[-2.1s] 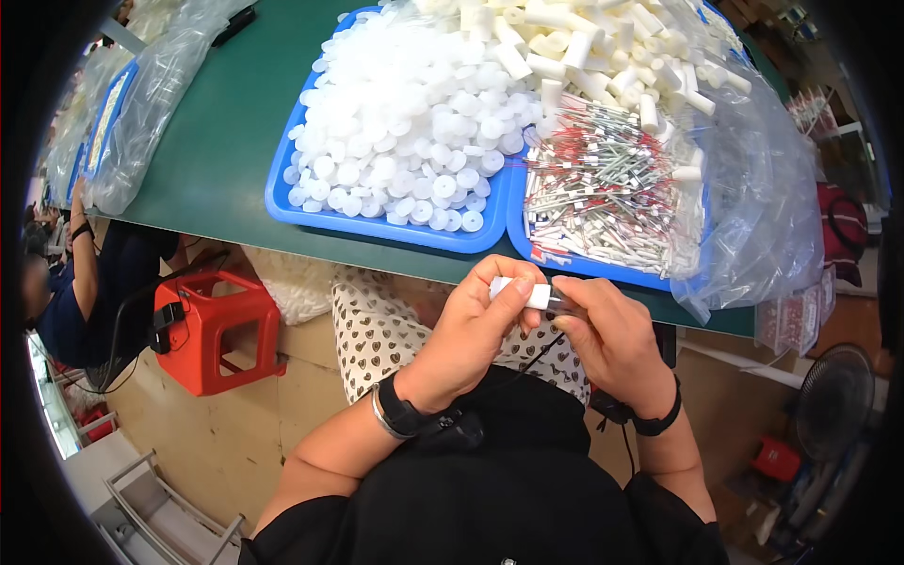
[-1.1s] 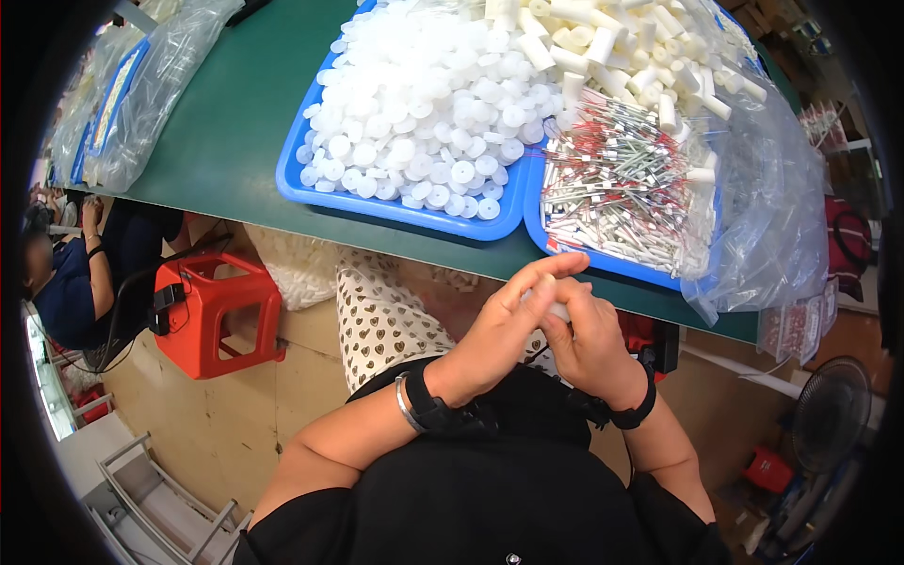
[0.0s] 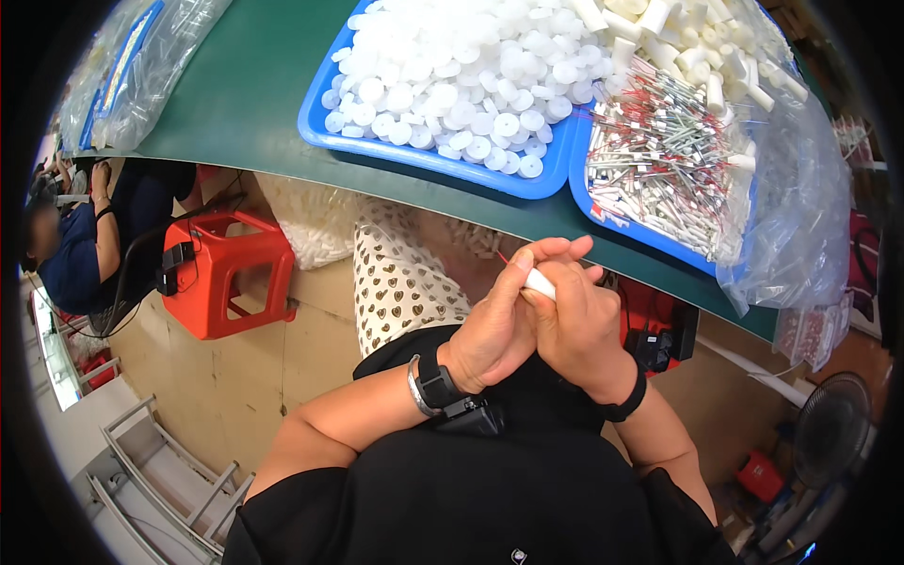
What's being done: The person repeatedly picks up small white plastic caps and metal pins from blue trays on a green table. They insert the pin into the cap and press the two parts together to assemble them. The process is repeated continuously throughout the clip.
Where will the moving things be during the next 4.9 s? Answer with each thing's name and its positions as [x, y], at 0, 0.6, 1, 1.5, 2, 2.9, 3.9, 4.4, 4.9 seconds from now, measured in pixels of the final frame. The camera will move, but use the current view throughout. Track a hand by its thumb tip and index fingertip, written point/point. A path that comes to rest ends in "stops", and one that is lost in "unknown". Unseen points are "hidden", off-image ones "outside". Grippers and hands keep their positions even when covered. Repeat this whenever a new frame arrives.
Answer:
white cylindrical assembly: [541, 284] [523, 286] [532, 279] [517, 280] [518, 281] [506, 260] hidden hidden hidden
round white plastic cap: hidden hidden hidden hidden hidden hidden hidden [572, 195] [598, 242]
metal pin with red wire: hidden hidden hidden hidden hidden hidden [680, 161] [765, 159] [679, 233]
left hand: [524, 246]/[575, 238] [511, 250]/[556, 240] [509, 245]/[553, 237] [476, 236]/[542, 239] [477, 241]/[530, 248] [431, 243]/[449, 241] [543, 139]/[553, 119] [556, 166]/[581, 175] [580, 212]/[613, 226]
right hand: [529, 291]/[541, 267] [520, 289]/[526, 266] [522, 290]/[529, 271] [505, 291]/[517, 262] [532, 261]/[504, 293] [502, 287]/[525, 248] [692, 175]/[697, 158] [762, 157]/[767, 143] [694, 238]/[692, 220]

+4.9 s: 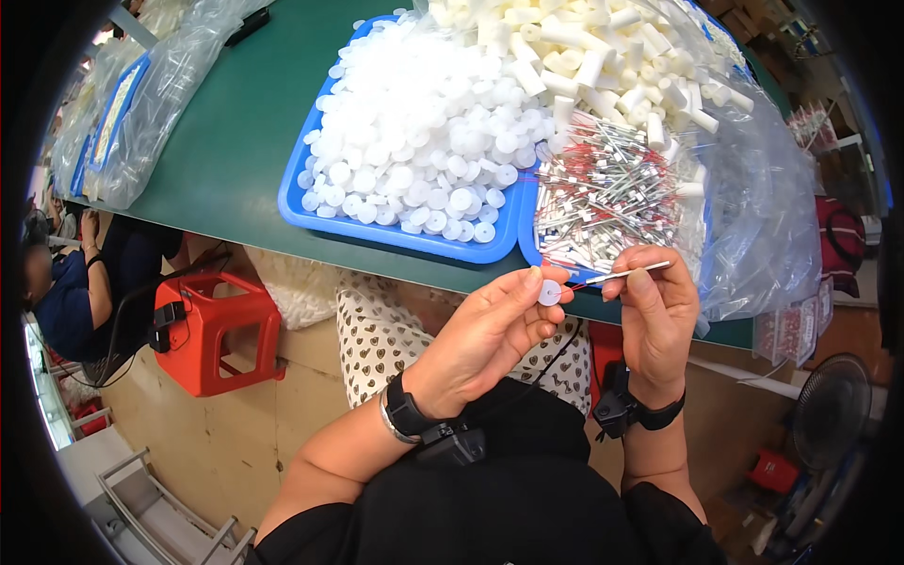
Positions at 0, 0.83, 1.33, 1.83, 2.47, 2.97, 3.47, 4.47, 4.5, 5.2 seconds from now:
round white plastic cap: [548, 292] [543, 287] [544, 291] [536, 288] [526, 284] [510, 282] [522, 289] [530, 296] [532, 297] [546, 309]
metal pin with red wire: [621, 274] [613, 289] [597, 314] [598, 308] [567, 307] [575, 313] [565, 313] [565, 313] [565, 314] [556, 311]
right hand: [636, 276]/[633, 260] [615, 296]/[614, 283] [596, 319]/[600, 310] [591, 315]/[599, 306] [567, 319]/[570, 308] [577, 320]/[583, 319] [567, 323]/[574, 317] [574, 321]/[580, 309] [573, 321]/[580, 311] [553, 320]/[557, 319]

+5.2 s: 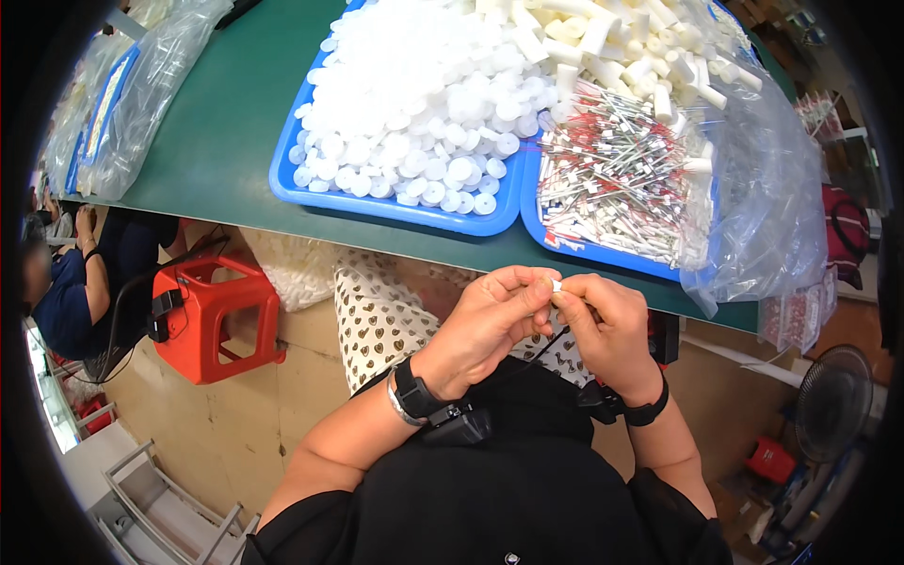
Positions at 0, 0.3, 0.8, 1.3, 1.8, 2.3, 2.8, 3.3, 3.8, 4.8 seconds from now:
round white plastic cap: [549, 285] [533, 268] [541, 255] [537, 231] [552, 207] [564, 216] [585, 248] [558, 248] [581, 272] [551, 281]
metal pin with red wire: [559, 287] [557, 291] [571, 276] [573, 250] [576, 222] [589, 230] [594, 255] [578, 274] [593, 301] [589, 326]
thin white sleeve: hidden hidden hidden hidden [656, 226] [613, 242] [596, 259] [579, 276] [594, 303] hidden
white foam cylinder: [698, 165] [698, 165] [698, 165] [698, 165] [698, 165] [698, 165] [698, 165] [703, 164] [612, 283] [572, 304]
left hand: [539, 275]/[557, 280] [526, 257]/[544, 264] [523, 242]/[545, 237] [523, 223]/[544, 216] [540, 202]/[554, 194] [551, 210]/[566, 200] [578, 249]/[589, 225] [544, 235]/[567, 235] [576, 269]/[592, 262] [569, 296]/[571, 269]
right hand: [557, 297]/[561, 296] [618, 250]/[622, 240] [629, 231]/[630, 224] [628, 230]/[633, 229] [653, 231]/[659, 211] [631, 254]/[636, 246] [604, 263]/[583, 264] [712, 177]/[711, 161] [631, 275]/[604, 263] [638, 264]/[637, 259]

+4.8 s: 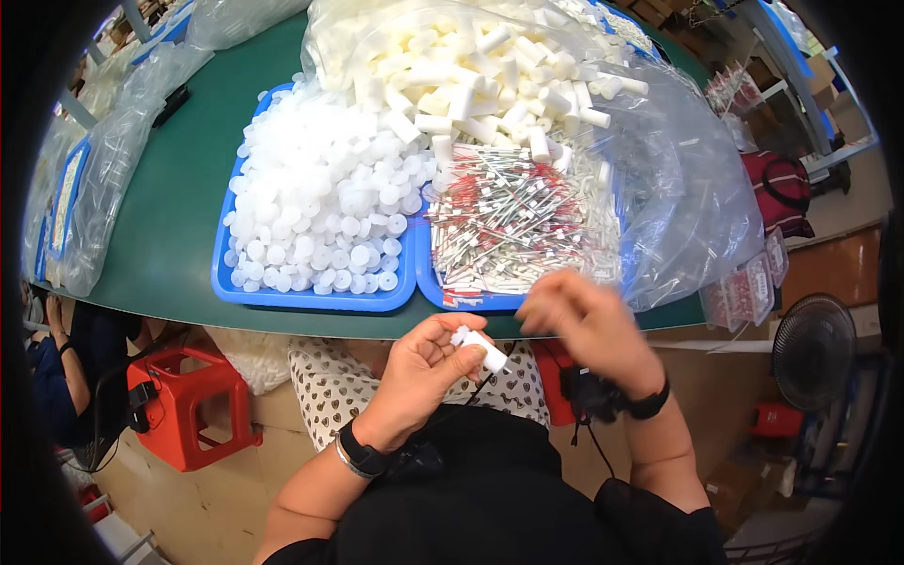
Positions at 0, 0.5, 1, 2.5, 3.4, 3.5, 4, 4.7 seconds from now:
round white plastic cap: [460, 336] [446, 340] [424, 331] [419, 348] [414, 351] [416, 350] hidden hidden
metal pin with red wire: [504, 369] [501, 350] hidden hidden hidden hidden hidden hidden
white foam cylinder: [484, 352] [472, 346] [449, 332] [432, 351] [421, 360] [423, 361] [407, 374] hidden
clear plastic tube: hidden hidden [484, 339] [437, 352] [426, 363] [431, 370] hidden hidden
left hand: [478, 346]/[479, 321] [470, 332]/[482, 334] [443, 310]/[459, 319] [405, 321]/[454, 306] [390, 345]/[439, 323] [389, 344]/[438, 323] [383, 360]/[419, 356] [350, 345]/[353, 336]
right hand: [540, 302]/[540, 298] [631, 231]/[642, 222] [497, 356]/[492, 328] [432, 363]/[434, 339] [425, 358]/[416, 365] [430, 352]/[416, 369] [407, 380]/[401, 363] [421, 375]/[430, 352]

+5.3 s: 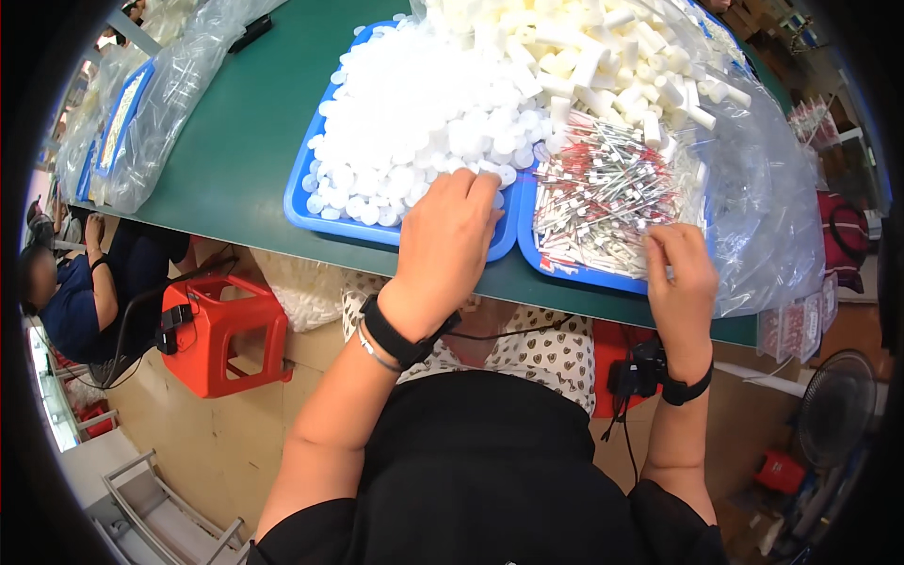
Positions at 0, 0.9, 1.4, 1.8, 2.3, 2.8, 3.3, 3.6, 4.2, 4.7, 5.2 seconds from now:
round white plastic cap: hidden [526, 254] [532, 290] [532, 291] [532, 289] [531, 292] [518, 277] [524, 268] [539, 253] [533, 252] [555, 274]
metal pin with red wire: hidden [628, 275] [596, 267] [591, 291] [557, 298] [541, 296] [547, 298] [555, 286] [566, 268] [561, 266] [568, 284]
thin white sleeve: hidden hidden hidden hidden hidden hidden hidden hidden [608, 283] [599, 282] [573, 289]
left hand: [492, 214]/[497, 194] [514, 249]/[519, 245] [511, 277]/[540, 270] [515, 279]/[537, 272] [515, 281]/[533, 273] [516, 286]/[537, 282] [500, 269]/[522, 264] [509, 260]/[528, 253] [524, 248]/[543, 238] [522, 251]/[540, 238] [545, 275]/[560, 255]
right hand: [652, 242]/[658, 235] [642, 267]/[633, 261] [599, 263]/[596, 267] [575, 292]/[591, 287] [555, 307]/[562, 292] [542, 309]/[541, 297] [644, 263]/[647, 253] [652, 254]/[655, 247] [621, 292]/[626, 285] [615, 290]/[621, 285] [591, 291]/[577, 303]

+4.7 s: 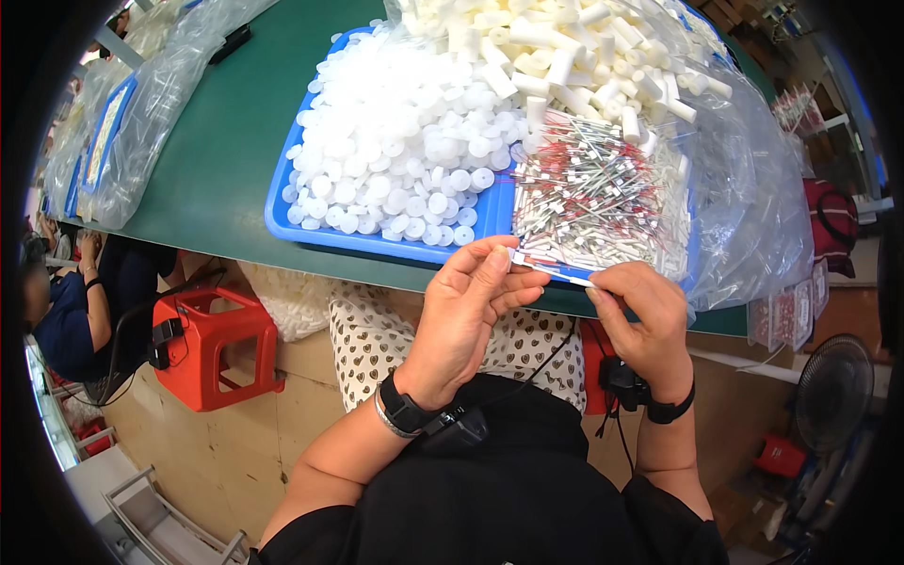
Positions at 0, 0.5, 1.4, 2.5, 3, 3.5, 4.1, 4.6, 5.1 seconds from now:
round white plastic cap: [511, 254] [535, 275] [524, 273] [551, 282] [539, 296] [516, 304] [504, 292] [505, 302] hidden
metal pin with red wire: [540, 267] [548, 284] [544, 297] [577, 301] [580, 335] [563, 334] hidden hidden hidden
thin white sleeve: [579, 281] [554, 289] [545, 299] [578, 303] hidden hidden hidden hidden hidden
white foam cylinder: hidden hidden hidden [564, 295] [559, 313] [539, 318] [535, 300] [530, 309] [541, 313]
clear plastic tube: hidden hidden hidden hidden hidden [683, 188] [568, 311] [542, 313] [546, 314]
left hand: [499, 254]/[517, 240] [523, 276]/[539, 256] [509, 264]/[533, 262] [539, 280]/[558, 266] [553, 306]/[561, 271] [541, 301]/[550, 300] [528, 275]/[543, 286] [533, 297]/[544, 276] [524, 294]/[557, 267]
right hand: [596, 288]/[601, 283] [572, 290]/[559, 302] [659, 141]/[659, 128] [559, 312]/[573, 301] [593, 286]/[593, 283] [671, 188]/[684, 183] [575, 327]/[573, 294] [551, 327]/[550, 295] [528, 323]/[534, 297]

